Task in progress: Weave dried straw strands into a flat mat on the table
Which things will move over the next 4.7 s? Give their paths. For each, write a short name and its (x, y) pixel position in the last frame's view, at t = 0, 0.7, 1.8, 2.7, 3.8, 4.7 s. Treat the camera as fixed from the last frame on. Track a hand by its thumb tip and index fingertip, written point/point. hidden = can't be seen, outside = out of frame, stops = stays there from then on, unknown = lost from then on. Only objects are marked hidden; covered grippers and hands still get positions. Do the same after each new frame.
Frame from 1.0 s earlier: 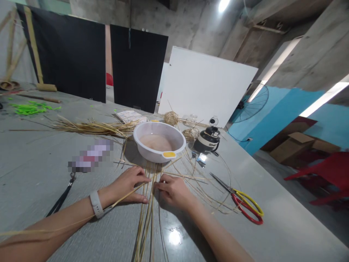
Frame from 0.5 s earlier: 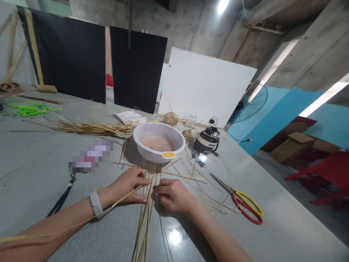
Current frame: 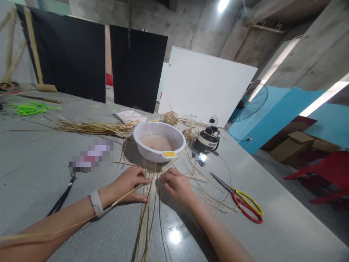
long straw weaving strand: (115, 204) (115, 205) (114, 205) (115, 201) (131, 177) (134, 179)
left hand: (147, 203)/(151, 184) (148, 203)/(151, 184) (147, 202)/(151, 182) (145, 201)/(150, 170) (145, 199)/(139, 185) (142, 187)/(143, 190)
right hand: (166, 182)/(159, 179) (172, 173)/(163, 167) (174, 174)/(168, 169) (153, 182)/(150, 182) (150, 180)/(146, 181) (149, 179)/(148, 181)

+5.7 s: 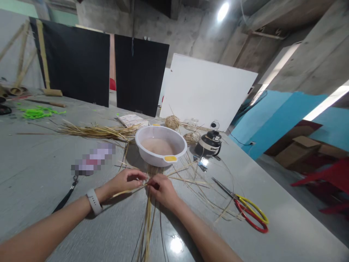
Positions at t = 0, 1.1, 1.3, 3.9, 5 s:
long straw weaving strand: (145, 186) (154, 178) (154, 177) (160, 178) (156, 174)
left hand: (143, 183)/(147, 180) (135, 178)/(134, 181) (134, 174)/(134, 177) (140, 173)/(143, 172) (145, 174)/(149, 173)
right hand: (149, 187)/(148, 187) (175, 178)/(174, 179) (175, 179)/(175, 181) unknown

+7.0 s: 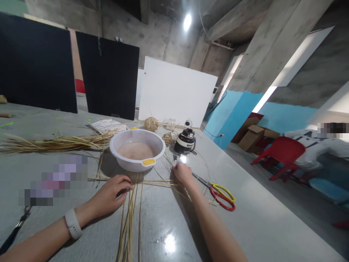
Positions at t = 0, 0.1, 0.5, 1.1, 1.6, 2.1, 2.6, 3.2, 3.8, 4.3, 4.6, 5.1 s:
long straw weaving strand: (176, 169) (178, 162) (183, 156) (128, 203) (140, 202) (177, 179) (184, 189) (199, 196) (196, 195) (199, 199) (199, 196) (202, 197)
bunch of parallel straw strands: (129, 217) (129, 217) (130, 218) (125, 224) (125, 224) (129, 226) (128, 228) stops
left hand: (124, 192)/(132, 191) (124, 192)/(132, 191) (127, 188)/(134, 180) (124, 208)/(137, 205) (113, 208)/(131, 213) (138, 209)/(140, 203) (134, 207)/(134, 208) (132, 205)/(132, 207) (131, 203)/(134, 206) (134, 230)/(136, 231) (134, 254)/(144, 234) (135, 258)/(151, 216)
right hand: (175, 166)/(176, 168) (177, 160)/(179, 165) (183, 153)/(186, 159) (130, 215)/(128, 212) (143, 202)/(143, 207) (172, 177)/(175, 186) (178, 185)/(184, 192) (194, 192)/(202, 200) (191, 190)/(199, 199) (195, 195)/(204, 205) (196, 192)/(203, 200) (198, 193)/(204, 201)

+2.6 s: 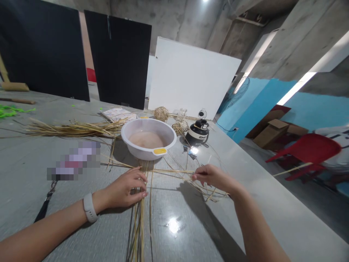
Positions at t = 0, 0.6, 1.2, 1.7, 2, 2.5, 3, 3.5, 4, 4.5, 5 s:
long straw weaving strand: (196, 180) (212, 189) (208, 187) (212, 192) (212, 189) (215, 190) (200, 190) (189, 192) (183, 191) stops
left hand: (145, 193)/(145, 194) (143, 190)/(143, 193) (142, 189)/(145, 191) (146, 213)/(147, 215) (147, 235)/(155, 218) (147, 239)/(162, 203) (147, 226)/(161, 195) (150, 218)/(161, 192) (147, 209)/(150, 192) (143, 191)/(144, 191) (144, 195)/(147, 191)
right hand: (190, 176)/(195, 184) (207, 185)/(215, 193) (203, 183)/(210, 192) (208, 188)/(216, 198) (208, 184)/(215, 193) (211, 186)/(216, 194) (198, 186)/(205, 193) (186, 190)/(194, 195) (178, 192)/(185, 196) (178, 191)/(186, 198) (179, 189)/(188, 197)

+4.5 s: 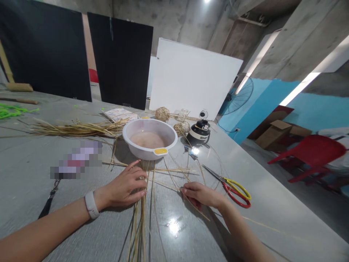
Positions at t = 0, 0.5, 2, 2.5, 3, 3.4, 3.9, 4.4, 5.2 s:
long straw weaving strand: (183, 192) (184, 191) (181, 188) (181, 186) (178, 184) (180, 185) (188, 187) (191, 188) (192, 187)
left hand: (144, 190)/(145, 191) (145, 194)/(148, 191) (144, 193)/(148, 186) (143, 191)/(148, 185) (143, 191)/(148, 185) (143, 182)/(143, 180) (142, 180)/(145, 176) (141, 181)/(146, 178) (143, 183)/(147, 179)
right hand: (179, 191)/(187, 199) (180, 189)/(188, 197) (180, 187)/(184, 192) (178, 184)/(182, 189) (179, 184)/(177, 187) (182, 185)/(183, 189) (189, 186)/(193, 191) (191, 188)/(196, 190) (190, 187)/(196, 190)

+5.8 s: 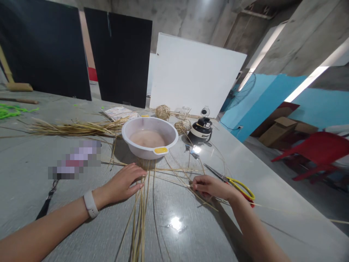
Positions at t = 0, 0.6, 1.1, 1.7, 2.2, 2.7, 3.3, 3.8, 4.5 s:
long straw weaving strand: (192, 188) (199, 183) (196, 182) (200, 186) (194, 187) (183, 185) (184, 183) (188, 182) (175, 170)
left hand: (142, 183)/(147, 177) (141, 182)/(150, 178) (141, 182)/(149, 178) (141, 182)/(148, 180) (141, 182)/(148, 180) (142, 182)/(148, 180) (140, 182)/(150, 180) (141, 185)/(149, 184) (138, 171)/(143, 169)
right hand: (191, 188)/(196, 191) (198, 184)/(204, 189) (194, 183)/(199, 187) (199, 187)/(205, 191) (192, 188)/(197, 191) (181, 187)/(186, 190) (182, 186)/(188, 190) (189, 184)/(194, 190) (177, 170)/(174, 171)

